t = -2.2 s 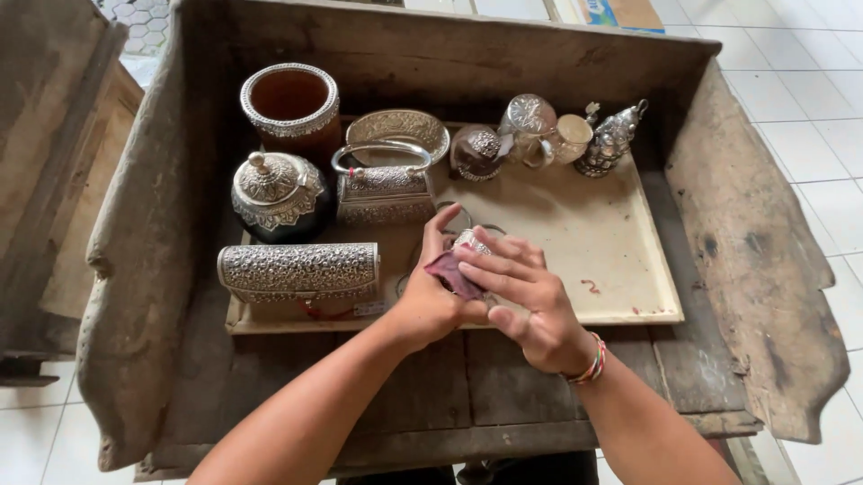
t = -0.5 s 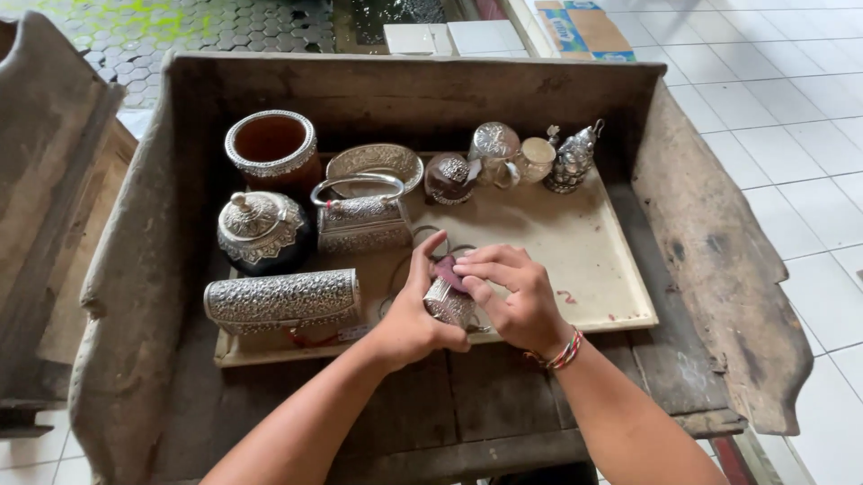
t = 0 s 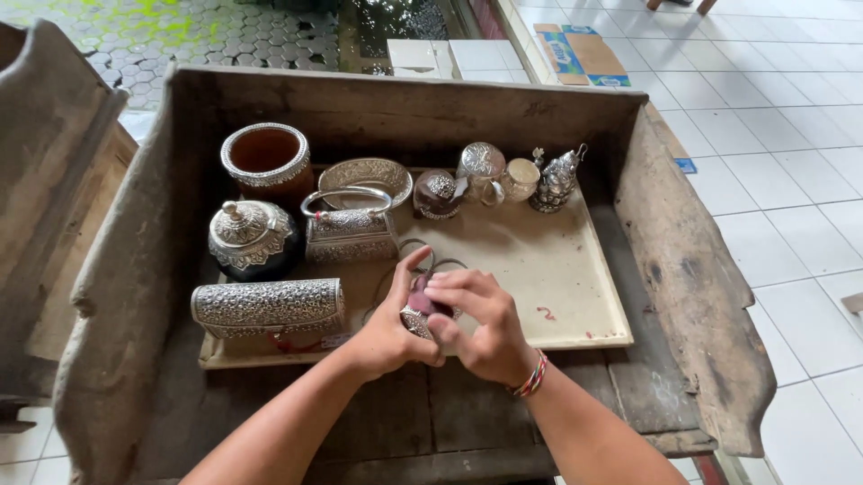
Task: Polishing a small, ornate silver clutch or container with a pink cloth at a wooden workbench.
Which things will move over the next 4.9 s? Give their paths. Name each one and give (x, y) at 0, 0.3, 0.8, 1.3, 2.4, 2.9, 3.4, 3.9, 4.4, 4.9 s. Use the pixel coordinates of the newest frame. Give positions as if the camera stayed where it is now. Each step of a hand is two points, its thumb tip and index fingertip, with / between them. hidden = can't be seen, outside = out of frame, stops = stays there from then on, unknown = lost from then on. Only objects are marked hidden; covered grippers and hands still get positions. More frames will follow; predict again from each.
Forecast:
pink polishing cloth: (426, 300) (429, 293) (413, 317) (432, 300) (409, 312) (407, 315) (417, 287) (420, 293) (411, 320) (427, 294)
left hand: (441, 360)/(429, 250) (442, 360)/(429, 253) (445, 354)/(430, 250) (444, 359)/(426, 247) (443, 341)/(415, 246) (433, 340)/(418, 243) (438, 334)/(419, 243) (427, 339)/(415, 243) (434, 342)/(418, 244) (435, 341)/(417, 240)
right hand: (428, 317)/(427, 295) (441, 303)/(434, 289) (419, 343)/(413, 305) (442, 331)/(431, 289) (433, 340)/(399, 305) (431, 352)/(401, 302) (431, 325)/(411, 294) (448, 306)/(417, 288) (430, 358)/(403, 310) (433, 306)/(415, 287)

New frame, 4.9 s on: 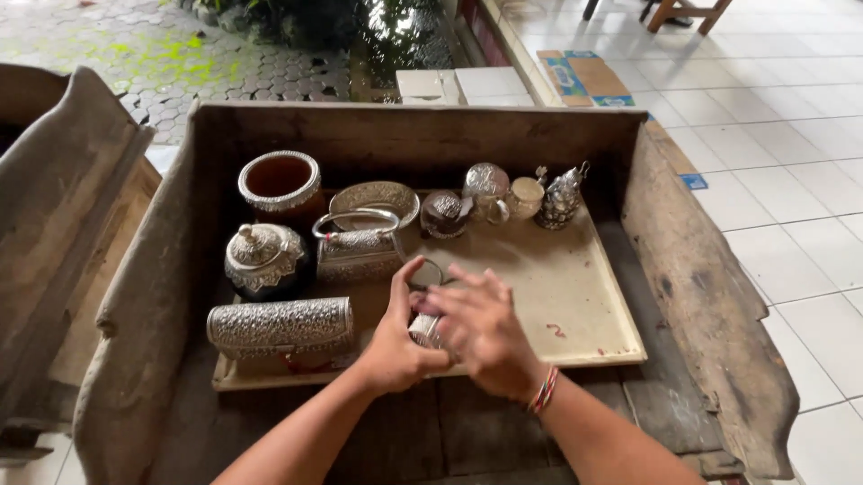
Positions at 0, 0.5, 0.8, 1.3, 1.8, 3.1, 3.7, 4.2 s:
pink polishing cloth: (436, 311) (427, 309) (424, 309) (422, 330) (426, 318) hidden (423, 340) (420, 332)
left hand: (445, 358)/(425, 259) (450, 357)/(422, 260) (448, 356)/(417, 258) (454, 349)/(414, 257) stops
right hand: (442, 322)/(424, 304) (441, 313)/(426, 300) (437, 318)/(424, 302) (446, 343)/(419, 316) (435, 336)/(417, 303) (444, 335)/(420, 299) (440, 352)/(407, 323) (434, 366)/(407, 310)

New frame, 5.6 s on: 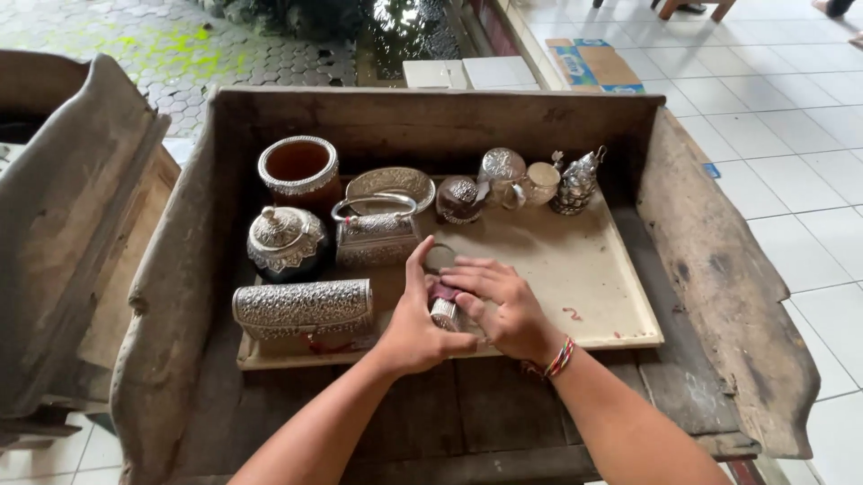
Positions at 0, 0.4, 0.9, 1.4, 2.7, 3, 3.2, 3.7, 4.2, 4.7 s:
small ornate silver clutch: (444, 309) (445, 308) (448, 310) (454, 326) (462, 316) (469, 325) stops
pink polishing cloth: (445, 291) (448, 287) (449, 288) (454, 323) (467, 296) (479, 313) (474, 307) (482, 295) (465, 287) (479, 305)
left hand: (479, 342)/(429, 239) (470, 348)/(438, 252) (464, 349)/(437, 244) (474, 363)/(445, 243) (482, 347)/(463, 286) (487, 355)/(469, 297) (493, 347)/(474, 302) (486, 348)/(469, 296) (471, 346)/(461, 301) (471, 361)/(457, 315)
right hand: (456, 295)/(441, 277) (460, 298)/(444, 276) (465, 296)/(449, 279) (463, 337)/(436, 309) (477, 314)/(448, 287) (472, 319)/(455, 309) (468, 326)/(448, 305) (496, 312)/(462, 298) (502, 306)/(461, 289) (476, 326)/(476, 309)

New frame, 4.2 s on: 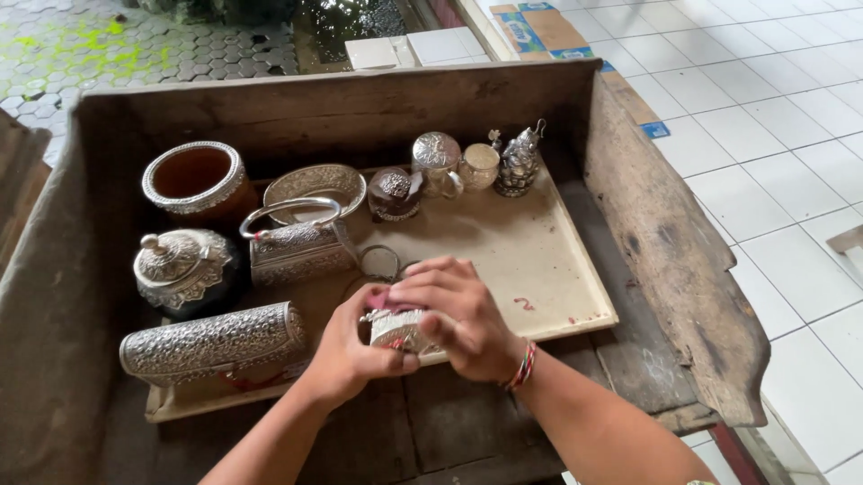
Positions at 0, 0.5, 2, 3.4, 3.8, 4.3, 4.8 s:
pink polishing cloth: (390, 302) (406, 321) (399, 315) (397, 313) (392, 306) (393, 316) (397, 310)
left hand: (411, 360)/(400, 309) (413, 377)/(398, 325) (394, 357)/(396, 305) (403, 355)/(388, 312) stops
right hand: (428, 323)/(391, 301) (401, 349)/(405, 325) (434, 364)/(393, 309) (399, 376)/(391, 306) (404, 348)/(389, 305) (406, 343)/(387, 309) (405, 337)/(391, 309)

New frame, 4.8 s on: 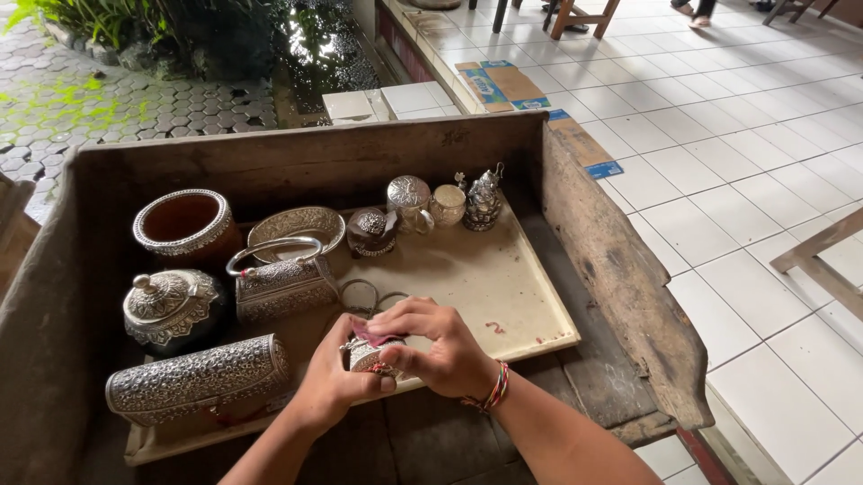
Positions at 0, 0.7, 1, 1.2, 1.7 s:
pink polishing cloth: (376, 334) (390, 346) (382, 336) stops
right hand: (384, 358)/(371, 335) (381, 373)/(380, 340) (389, 386)/(371, 332) (385, 381)/(380, 331) (382, 373)/(374, 326)

